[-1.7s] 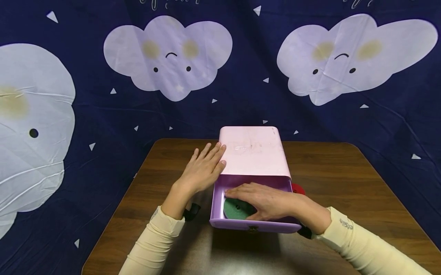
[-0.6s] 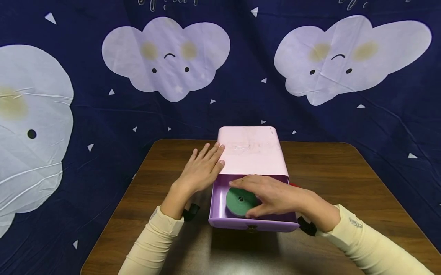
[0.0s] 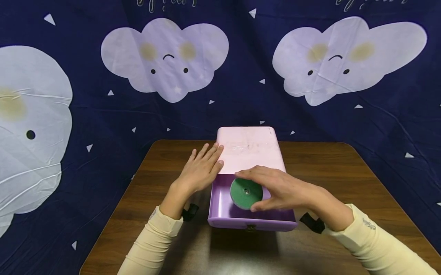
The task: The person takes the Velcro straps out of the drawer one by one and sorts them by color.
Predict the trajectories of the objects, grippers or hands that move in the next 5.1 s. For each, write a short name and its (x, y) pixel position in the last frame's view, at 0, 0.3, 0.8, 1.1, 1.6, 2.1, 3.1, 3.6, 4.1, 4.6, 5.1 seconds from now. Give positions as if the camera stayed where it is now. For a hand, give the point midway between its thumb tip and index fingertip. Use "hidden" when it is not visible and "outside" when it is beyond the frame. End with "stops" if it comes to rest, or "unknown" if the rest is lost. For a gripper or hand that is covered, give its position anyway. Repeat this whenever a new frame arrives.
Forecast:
green Velcro strap roll: (246, 192) (254, 186) (273, 177) (284, 177) (300, 180) (311, 188) (303, 203) (300, 206) stops
right hand: (245, 194) (253, 187) (274, 178) (286, 179) (304, 182) (314, 190) (302, 204) (300, 206) stops

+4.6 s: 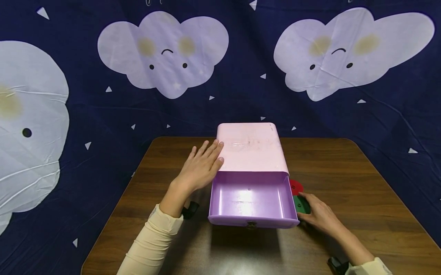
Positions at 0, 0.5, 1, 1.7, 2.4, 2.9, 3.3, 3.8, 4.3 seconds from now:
right hand: (299, 204) (299, 205) (301, 203) (307, 192) (309, 183) (301, 186) (291, 203) (276, 224) (263, 237)

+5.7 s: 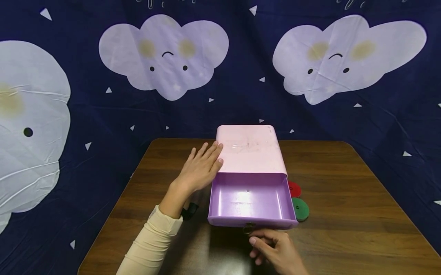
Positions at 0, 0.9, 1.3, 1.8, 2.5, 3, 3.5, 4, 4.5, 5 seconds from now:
purple plastic drawer: (252, 204) (251, 204) (251, 204) (252, 202) (253, 197) (253, 193) (253, 191) (252, 189) (251, 187) (251, 185)
right hand: (251, 240) (244, 235) (243, 233) (244, 230) (245, 218) (244, 209) (244, 205) (243, 201) (242, 197) (241, 194)

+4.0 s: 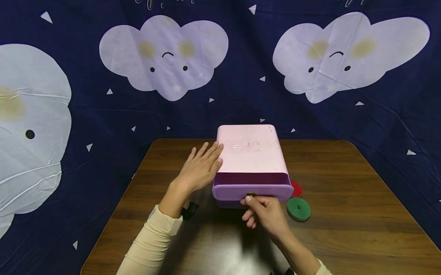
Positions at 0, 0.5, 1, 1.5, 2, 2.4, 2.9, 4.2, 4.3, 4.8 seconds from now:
purple plastic drawer: (252, 189) (251, 187) (251, 185) (251, 183) (251, 180) stops
right hand: (243, 201) (242, 197) (242, 194) (243, 191) (242, 188) (242, 186) (244, 186) (262, 193) (263, 194) (261, 199)

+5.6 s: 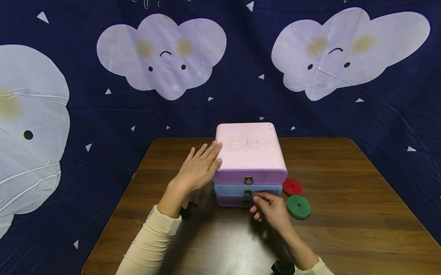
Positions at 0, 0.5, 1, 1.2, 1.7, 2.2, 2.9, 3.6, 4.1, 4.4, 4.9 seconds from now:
right hand: (254, 197) (250, 198) (244, 199) (243, 199) (241, 197) (241, 198) (242, 200) (243, 200) (243, 200) (243, 202) (244, 204)

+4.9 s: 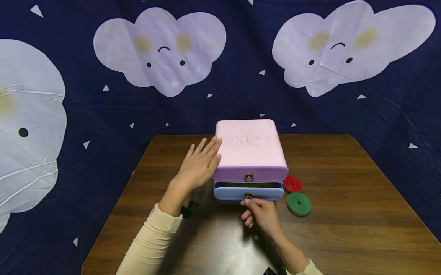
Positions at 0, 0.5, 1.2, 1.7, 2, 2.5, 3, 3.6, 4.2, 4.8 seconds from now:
blue plastic drawer: (249, 192) (249, 196) (249, 199) (250, 201) (249, 203) (249, 204) (250, 206) stops
right hand: (243, 202) (244, 208) (244, 215) (244, 220) (244, 224) (245, 228) (245, 232) (246, 235) (245, 240) (252, 245)

